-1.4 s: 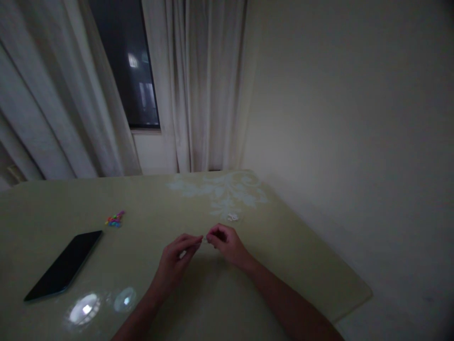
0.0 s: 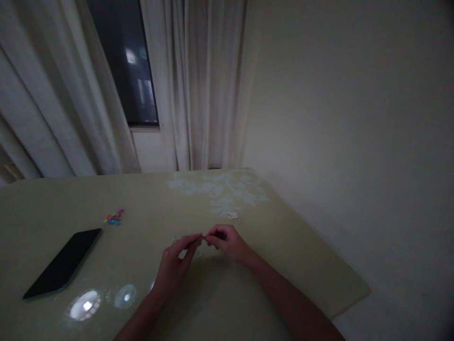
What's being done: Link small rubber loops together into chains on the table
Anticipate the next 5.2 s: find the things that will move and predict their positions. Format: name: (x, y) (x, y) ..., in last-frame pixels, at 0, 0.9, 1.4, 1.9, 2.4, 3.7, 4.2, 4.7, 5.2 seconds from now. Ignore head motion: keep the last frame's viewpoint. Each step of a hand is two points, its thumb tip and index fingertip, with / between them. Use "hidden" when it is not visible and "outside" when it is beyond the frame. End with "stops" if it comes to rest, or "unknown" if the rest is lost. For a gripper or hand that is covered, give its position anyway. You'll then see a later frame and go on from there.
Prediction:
right hand: (205, 239)/(205, 242) (208, 243)/(210, 246) (212, 228)/(211, 230) (217, 236)/(214, 233) (219, 236)/(218, 236) (220, 242)/(219, 242) (219, 243)/(218, 243) (222, 243)/(221, 244) (223, 245)/(222, 244)

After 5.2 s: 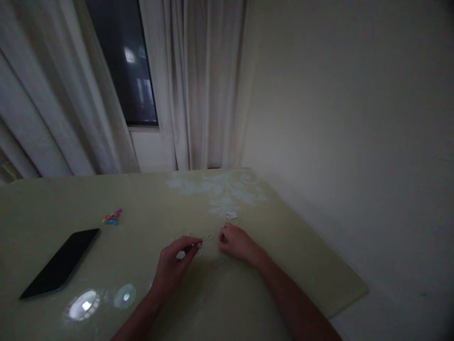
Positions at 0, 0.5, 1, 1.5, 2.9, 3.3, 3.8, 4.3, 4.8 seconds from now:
bunch of linked rubber loops: (199, 244) (202, 246) (198, 243) (195, 242) (176, 235) (173, 232) (181, 233) (180, 233) (182, 237)
small reddish rubber loop: hidden (205, 243) (217, 227) (223, 227) hidden hidden hidden hidden hidden
left hand: (197, 245)/(201, 243) (198, 249)/(204, 243) (195, 245)/(199, 240) (193, 243)/(195, 240) (173, 234)/(179, 229) (173, 231)/(178, 226) (183, 234)/(181, 232) (183, 233)/(184, 227) (184, 237)/(183, 235)
right hand: (222, 244)/(221, 244) (203, 246)/(207, 249) (215, 226)/(217, 229) (226, 230)/(222, 228) (224, 232)/(223, 233) (210, 236)/(208, 235) (209, 238)/(209, 238) (210, 233)/(205, 232) (208, 234)/(203, 235)

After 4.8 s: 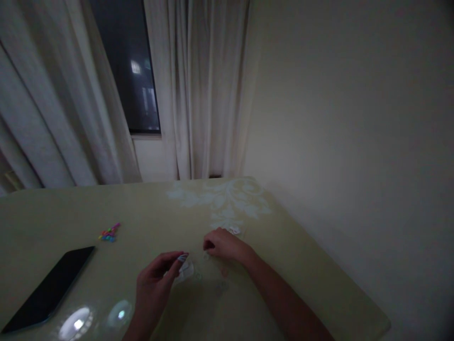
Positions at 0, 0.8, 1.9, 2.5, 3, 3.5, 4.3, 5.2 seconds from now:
bunch of linked rubber loops: (182, 258) (178, 261) (192, 264) (203, 270) (202, 270) (192, 263) (194, 268) hidden
small translucent rubber loop: hidden hidden hidden hidden hidden (201, 267) (204, 267) (223, 240)
left hand: (184, 258)/(183, 254) (179, 260)/(178, 258) (191, 264)/(194, 261) (198, 269)/(205, 267) (199, 271)/(205, 267) (191, 263)/(195, 260) (192, 269)/(196, 267) (176, 265)/(185, 266)
right hand: (210, 251)/(204, 252) (210, 256)/(204, 255) (204, 265)/(205, 260) (201, 272)/(205, 273) (199, 269)/(201, 269) (200, 267)/(201, 267) (203, 263)/(204, 267) (223, 234)/(222, 238)

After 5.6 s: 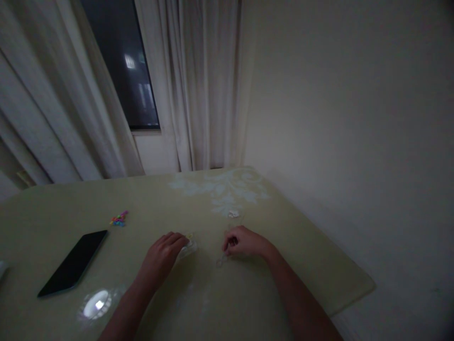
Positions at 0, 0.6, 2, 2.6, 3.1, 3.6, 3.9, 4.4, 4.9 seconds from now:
bunch of linked rubber loops: hidden (183, 236) (203, 241) (208, 237) (203, 239) (200, 240) (201, 243) stops
left hand: (180, 245)/(190, 246) (185, 236)/(185, 235) (206, 243)/(206, 240) (209, 245)/(211, 238) (207, 244)/(207, 240) (203, 243)/(203, 242) stops
right hand: (228, 256)/(225, 253) (226, 254)/(223, 254) (206, 246)/(206, 243) (209, 241)/(210, 239) (206, 243)/(206, 242) (205, 247)/(203, 245) (209, 239)/(208, 235) (204, 242)/(206, 244) (206, 239)/(208, 245)

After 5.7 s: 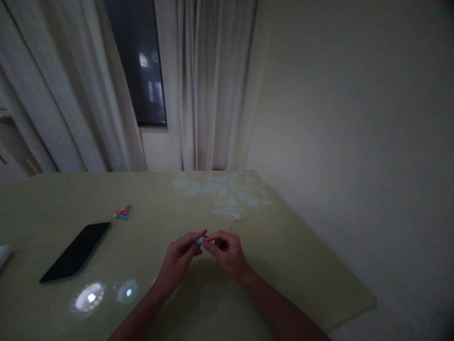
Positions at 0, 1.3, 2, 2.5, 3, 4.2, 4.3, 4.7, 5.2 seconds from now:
left hand: (202, 243)/(206, 231) (206, 244)/(206, 242) (202, 243)/(207, 236) (202, 243)/(207, 236) (201, 245)/(209, 235) (205, 244)/(209, 236) (205, 243)/(210, 235) (204, 244)/(212, 235) (203, 244)/(208, 238)

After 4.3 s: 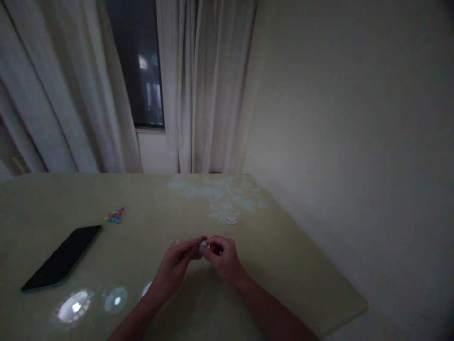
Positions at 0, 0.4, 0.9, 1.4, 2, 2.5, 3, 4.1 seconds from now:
right hand: (200, 248)/(201, 248) (200, 249)/(202, 251) (200, 250)/(202, 249) (200, 248)/(201, 250) (198, 257)/(197, 251) (195, 258)/(193, 248) (199, 253)/(199, 248) (211, 232)/(204, 250)

